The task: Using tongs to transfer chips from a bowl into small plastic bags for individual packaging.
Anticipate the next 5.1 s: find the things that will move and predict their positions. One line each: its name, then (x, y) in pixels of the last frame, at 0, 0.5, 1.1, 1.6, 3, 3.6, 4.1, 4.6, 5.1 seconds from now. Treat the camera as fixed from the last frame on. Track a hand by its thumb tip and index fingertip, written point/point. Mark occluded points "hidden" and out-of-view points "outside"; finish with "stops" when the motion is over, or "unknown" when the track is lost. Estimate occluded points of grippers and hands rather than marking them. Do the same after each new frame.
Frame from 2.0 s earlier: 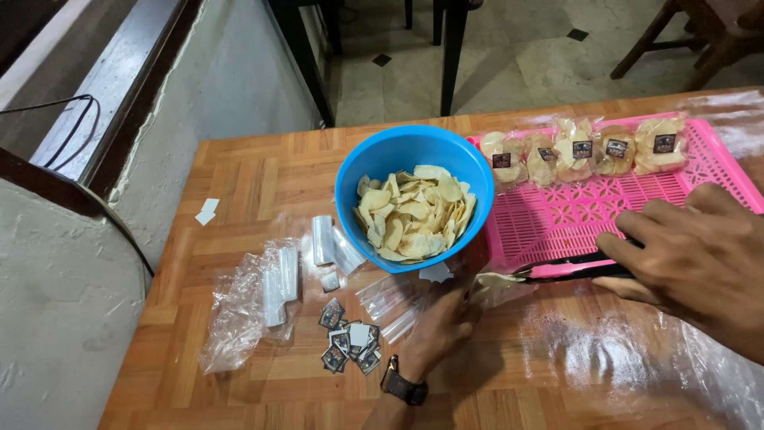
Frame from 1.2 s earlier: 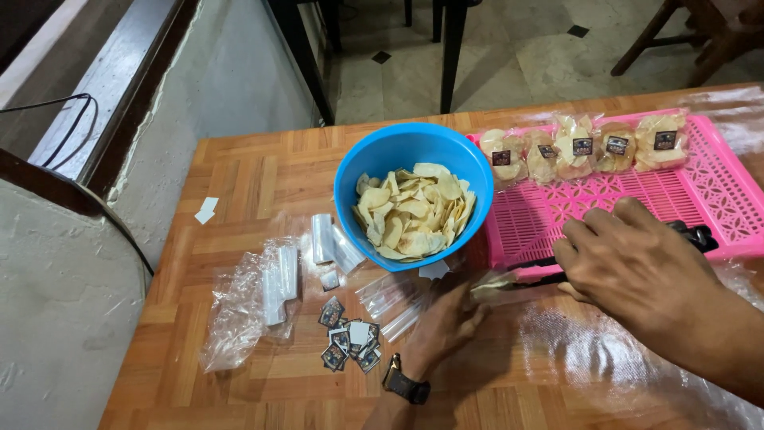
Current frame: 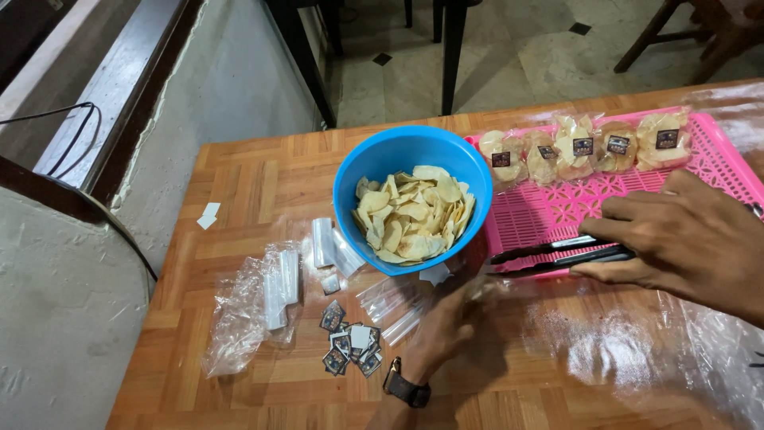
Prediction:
black kitchen tongs: (600, 248) (595, 249) (512, 171) (465, 174) (592, 245) (576, 205) (464, 188) (455, 192) (480, 184)
small clear plastic bag: (483, 287) (481, 286) (487, 286) (484, 286) (493, 289) (493, 280) (497, 288) stops
left hand: (459, 332)/(488, 277) (475, 312)/(475, 258) (487, 308)/(482, 274) (487, 306)/(497, 289) (485, 311)/(480, 312) (478, 315)/(485, 302) (489, 314)/(502, 293) (489, 314)/(490, 302) (492, 315)/(486, 297)
right hand: (591, 290)/(589, 234) (587, 289)/(585, 234) (501, 203)/(518, 155) (455, 193)/(471, 167) (592, 283)/(578, 227) (582, 237)/(563, 179) (459, 214)/(457, 170) (446, 212)/(449, 176) (477, 203)/(487, 171)

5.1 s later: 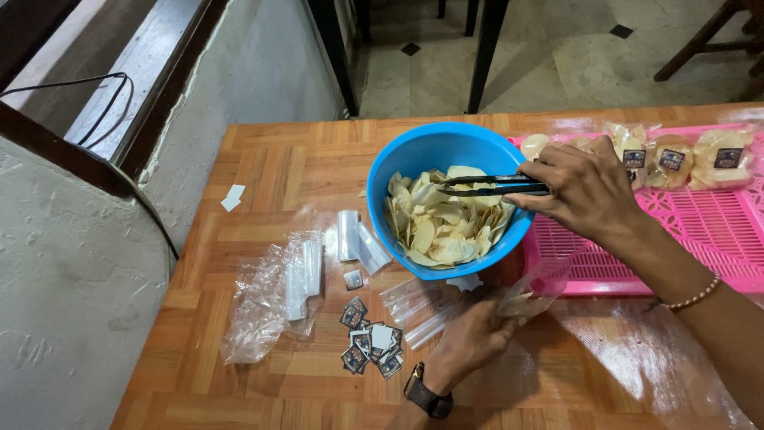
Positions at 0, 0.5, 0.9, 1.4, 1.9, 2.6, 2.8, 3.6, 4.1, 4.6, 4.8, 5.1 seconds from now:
black kitchen tongs: (519, 184) (521, 190) (524, 190) (525, 191) (569, 189) (691, 255) (692, 269) (647, 294) (637, 291) (645, 293) (667, 270) (591, 186)
pinch of pale chips: hidden hidden hidden (444, 192) (463, 187) (543, 250) (541, 265) (523, 303) (524, 306) hidden hidden hidden
left hand: (521, 321)/(514, 302) (524, 319)/(520, 295) (522, 319)/(514, 290) (521, 319)/(524, 275) (520, 317)/(527, 300) (520, 317)/(510, 260) (522, 319)/(509, 262) (514, 330)/(513, 317) (524, 320)/(525, 314) (524, 322)/(523, 306) (522, 319)/(515, 315) (524, 320)/(525, 309)
right hand: (515, 204)/(527, 171) (513, 209)/(526, 183) (516, 209)/(523, 177) (516, 210)/(527, 179) (561, 208)/(567, 174) (693, 279)/(698, 230) (690, 293)/(695, 245) (647, 326)/(643, 272) (642, 317)/(622, 266) (643, 323)/(635, 271) (666, 301)/(665, 244) (577, 217)/(583, 157)

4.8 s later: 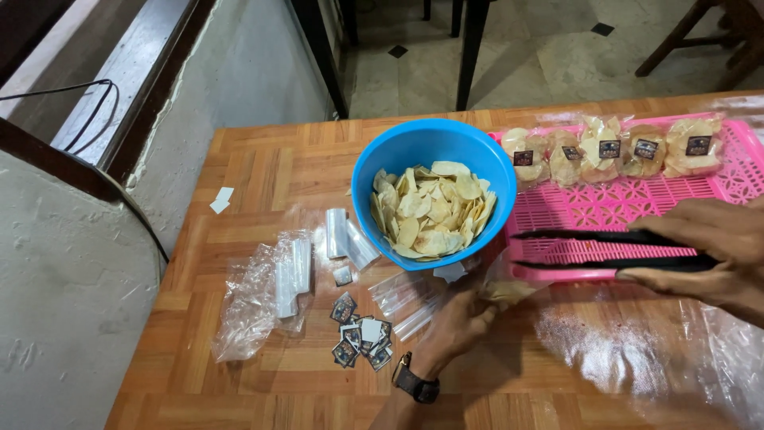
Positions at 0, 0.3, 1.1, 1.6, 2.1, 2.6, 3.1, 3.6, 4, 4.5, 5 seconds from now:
black kitchen tongs: (633, 251) (562, 174) (473, 154) (475, 155) (476, 158) (471, 162) (461, 163) (487, 158) (611, 178) (690, 221) (660, 242)
small clear plastic bag: (511, 284) (510, 280) (506, 276) (508, 276) (512, 283) (517, 280) (545, 275) (531, 267) (532, 265) (535, 269) (538, 275)
pinch of pale chips: hidden hidden hidden hidden hidden hidden hidden (424, 173) (510, 181) (569, 225) (539, 264)
left hand: (502, 306)/(497, 303) (504, 307)/(506, 297) (506, 314)/(502, 277) (509, 311)/(503, 279) (509, 314)/(505, 284) (518, 313)/(512, 283) (550, 304)/(544, 284) (527, 300)/(529, 271) (533, 299)/(531, 261) (529, 303)/(531, 264) (531, 304)/(534, 274)
right hand: (633, 280)/(630, 226) (550, 205)/(553, 147) (481, 136)/(459, 139) (475, 167)/(473, 143) (469, 172)/(478, 146) (464, 175)/(471, 148) (449, 179)/(457, 151) (477, 177)/(490, 150) (613, 199)/(615, 166) (703, 242)/(683, 203) (665, 269)/(657, 224)

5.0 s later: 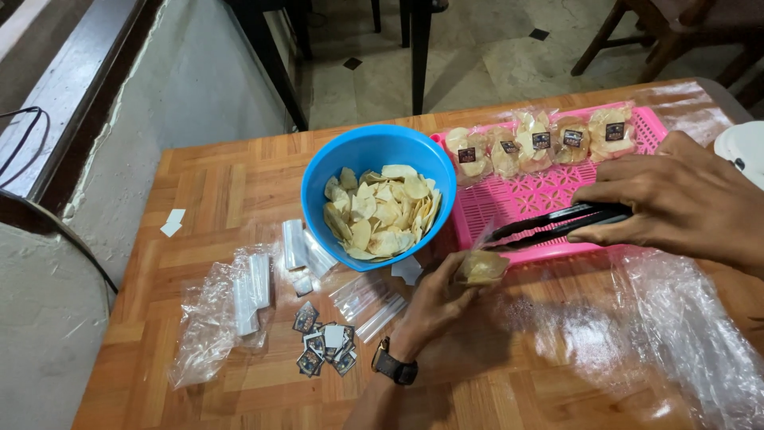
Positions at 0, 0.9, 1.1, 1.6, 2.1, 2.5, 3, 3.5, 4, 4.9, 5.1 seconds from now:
black kitchen tongs: (583, 219) (569, 202) (551, 198) (502, 132) (457, 151) (451, 155) (447, 164) (449, 153) (457, 155) stops
small clear plastic bag: (483, 260) (482, 256) (476, 256) (465, 246) (461, 234) (474, 249) (474, 251) (463, 235) (463, 242) (455, 245) (455, 242)
left hand: (479, 289)/(480, 260) (476, 291)/(477, 264) (473, 285)/(465, 253) (470, 276)/(470, 250) (473, 262)/(452, 240) (467, 279)/(464, 244) (467, 282)/(475, 252) (466, 267)/(466, 234) (468, 276)/(469, 244) (464, 267)/(463, 237) (463, 267)/(464, 235)
right hand: (588, 242)/(580, 203) (578, 234)/(549, 183) (568, 227)/(532, 177) (489, 171)/(492, 112) (445, 179)/(455, 136) (443, 178)/(442, 134) (428, 187)/(441, 146) (428, 177)/(440, 133) (443, 186)/(459, 149) (445, 172)/(464, 148) (448, 169)/(460, 143)

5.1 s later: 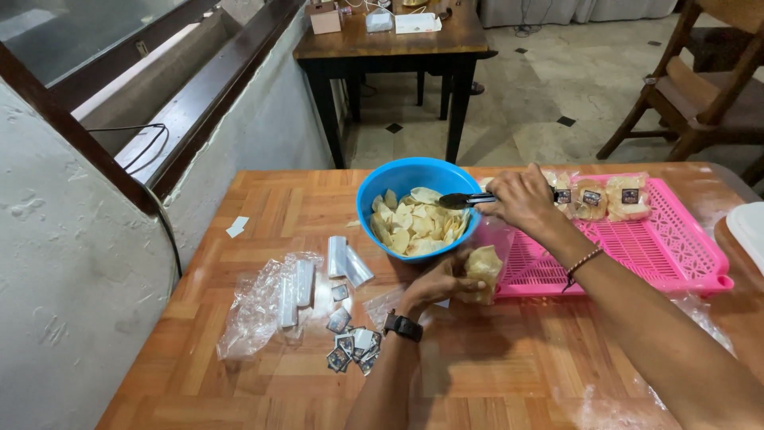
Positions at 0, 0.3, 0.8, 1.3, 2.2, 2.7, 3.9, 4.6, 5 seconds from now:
black kitchen tongs: (491, 198) (492, 201) (503, 190) (588, 196) (581, 228) (574, 229) (571, 208) (478, 205) (466, 211)
small clear plastic bag: (483, 265) (485, 267) (485, 266) (485, 263) (492, 266) (492, 266) (490, 261) (499, 278) (494, 277)
large pale chip: (427, 196) (430, 202) (439, 186) (505, 191) (498, 241) (493, 246) (489, 209) hidden hidden
left hand: (489, 287)/(492, 261) (490, 291)/(491, 264) (491, 290)/(492, 260) (489, 283)/(481, 240) (496, 285)/(498, 257) (497, 285)/(497, 259) (492, 281)/(492, 257) (504, 302)/(512, 265) (497, 299)/(504, 265)
right hand: (479, 209)/(492, 189) (481, 213)/(493, 206) (502, 202)/(509, 195) (611, 218)/(591, 200) (592, 248)/(580, 224) (582, 244)/(575, 226) (579, 223)/(575, 209) (465, 219)/(482, 202) (444, 225)/(469, 194)

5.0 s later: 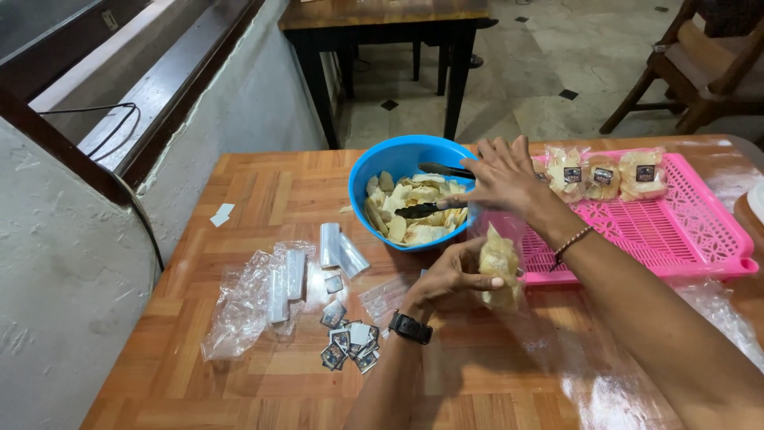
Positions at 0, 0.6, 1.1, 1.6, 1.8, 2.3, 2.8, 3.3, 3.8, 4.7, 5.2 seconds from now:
small clear plastic bag: (500, 262) (522, 207) (525, 213) (527, 211) (523, 214) (528, 201) (544, 200) (532, 192) (525, 192) (536, 196) (537, 205)
left hand: (503, 285)/(510, 248) (535, 234)/(531, 197) (538, 226)/(531, 211) (523, 195)/(528, 223) (511, 198)/(515, 224) (518, 180)/(537, 175) (539, 193)/(538, 199) (513, 174)/(532, 174) (503, 168)/(525, 172) (527, 196)/(525, 176) (541, 221)/(532, 201)
right hand: (444, 205)/(471, 171) (535, 172)/(533, 170) (531, 172)/(536, 172) (537, 173)/(545, 180) (537, 174)/(549, 184) (548, 159)/(555, 173) (555, 154)/(562, 166) (544, 166)/(555, 166) (544, 164)/(551, 168) (556, 163)/(546, 177) (545, 169)/(538, 180)

